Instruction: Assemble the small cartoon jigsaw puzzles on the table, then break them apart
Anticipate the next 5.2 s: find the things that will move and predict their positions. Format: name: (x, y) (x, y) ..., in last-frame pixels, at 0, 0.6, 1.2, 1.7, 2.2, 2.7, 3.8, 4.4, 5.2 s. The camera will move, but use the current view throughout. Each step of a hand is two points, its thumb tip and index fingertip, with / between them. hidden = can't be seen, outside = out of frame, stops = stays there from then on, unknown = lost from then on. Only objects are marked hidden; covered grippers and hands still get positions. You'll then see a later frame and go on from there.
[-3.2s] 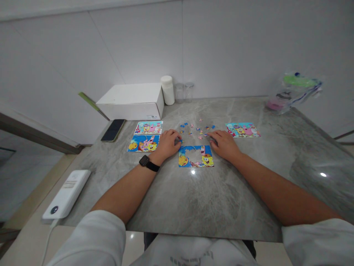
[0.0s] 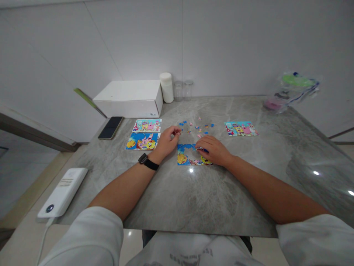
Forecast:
blue jigsaw piece: hidden hidden hidden (193, 149) (193, 148) (193, 149) (188, 152) (187, 152) (185, 152)
left hand: (178, 134)/(181, 132) (181, 138)/(184, 137) (185, 142)/(186, 143) (193, 149)/(190, 150) (193, 148)/(190, 150) (194, 149)/(189, 151) (184, 146)/(182, 147) (183, 147)/(182, 149) (181, 148)/(182, 149)
right hand: (198, 150)/(195, 150) (197, 150)/(194, 150) (198, 150)/(195, 149) (197, 150)/(193, 149) (196, 152)/(192, 150) (195, 153)/(191, 150) (189, 156)/(188, 154) (188, 155)/(187, 155) (189, 155)/(185, 155)

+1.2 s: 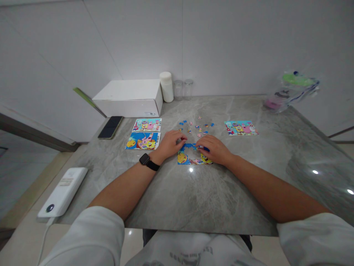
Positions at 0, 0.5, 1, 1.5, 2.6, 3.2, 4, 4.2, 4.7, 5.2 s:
blue jigsaw piece: hidden (193, 148) (193, 147) (193, 149) (188, 151) (187, 152) stops
left hand: (185, 141)/(186, 142) (193, 148)/(191, 149) (193, 147)/(190, 150) (194, 148)/(189, 151) (184, 145)/(182, 146) (184, 146)/(182, 149) (181, 147)/(182, 149) (179, 149)/(182, 150) stops
right hand: (198, 149)/(195, 148) (197, 150)/(194, 149) (197, 152)/(193, 150) (196, 153)/(191, 149) (189, 155)/(188, 154) (188, 155)/(187, 154) (189, 154)/(185, 154) (189, 155)/(185, 155) stops

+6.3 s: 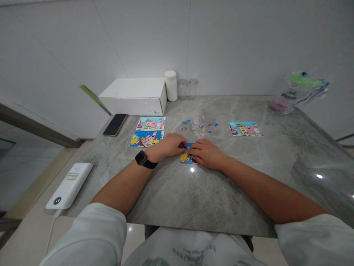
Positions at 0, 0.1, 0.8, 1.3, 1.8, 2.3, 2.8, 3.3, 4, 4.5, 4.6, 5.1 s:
left hand: (184, 151)/(184, 148) (184, 151)/(185, 148) (184, 148)/(185, 148) (181, 148)/(185, 148) (179, 149)/(185, 148) (181, 150)/(185, 148) (182, 152)/(185, 148) (180, 138)/(182, 138) (174, 133)/(175, 130) (175, 133)/(176, 131) stops
right hand: (193, 155)/(188, 155) (194, 155)/(188, 155) (198, 148)/(193, 147) (198, 147)/(194, 146) (196, 149)/(192, 149) (194, 152)/(189, 152) (193, 151)/(189, 151) (208, 127)/(204, 128) (215, 127)/(211, 126) stops

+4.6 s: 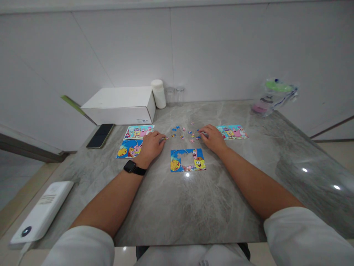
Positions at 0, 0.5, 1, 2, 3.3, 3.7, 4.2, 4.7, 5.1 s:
blue jigsaw piece: (174, 129) (174, 129) (174, 129) (173, 129) (182, 149) (178, 153) stops
left hand: (164, 141)/(166, 138) (165, 140)/(168, 138) (164, 141)/(167, 136) (165, 138)/(167, 135) (177, 157)/(174, 149) (178, 162)/(174, 153) (179, 162)/(176, 154) stops
right hand: (201, 134)/(198, 133) (204, 135)/(198, 133) (202, 135)/(198, 134) (175, 130)/(174, 130) (182, 150)/(181, 151) (180, 154)/(180, 154) stops

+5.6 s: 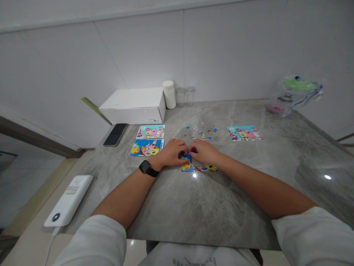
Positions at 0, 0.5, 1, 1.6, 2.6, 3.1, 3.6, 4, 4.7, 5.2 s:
blue jigsaw piece: hidden hidden hidden hidden (215, 130) (215, 130) (215, 130) (217, 132) (210, 136) (210, 138)
left hand: (189, 162)/(185, 156) (189, 162)/(185, 156) (189, 162)/(185, 156) (189, 163)/(186, 156) (182, 144)/(181, 145) (177, 139)/(180, 137) stops
right hand: (190, 153)/(190, 154) (189, 154)/(189, 153) (189, 155)/(188, 155) (189, 157)/(188, 155) (212, 126)/(209, 126) (221, 138)/(217, 138) (223, 132)/(218, 130) (222, 132)/(218, 132) (211, 137)/(209, 135) (212, 138)/(208, 137)

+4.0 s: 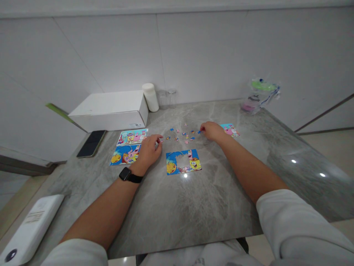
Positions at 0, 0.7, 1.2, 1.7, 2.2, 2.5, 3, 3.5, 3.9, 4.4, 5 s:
blue jigsaw piece: (199, 132) (193, 136) stops
pink jigsaw piece: (187, 141) (187, 141) (187, 141) (187, 141) (187, 141) (186, 141) (191, 134) (190, 149) (188, 152) (187, 157) (187, 158)
left hand: (161, 143)/(163, 139) (161, 143)/(163, 139) (161, 143)/(164, 139) (162, 143)/(164, 140) (162, 144)/(165, 140) (162, 143)/(165, 140) (164, 144)/(168, 141) (185, 156)/(184, 150) (186, 156)/(185, 151) (187, 161)/(187, 158) (188, 162)/(186, 158)
right hand: (204, 132)/(201, 131) (195, 137)/(193, 135) (196, 138)/(192, 138) (196, 138)/(192, 137) (190, 140)/(187, 138) (187, 143)/(185, 143) (192, 135)/(192, 134) (189, 150)/(190, 147) (187, 154)/(188, 151) (194, 146)/(192, 145) (194, 147)/(191, 147)

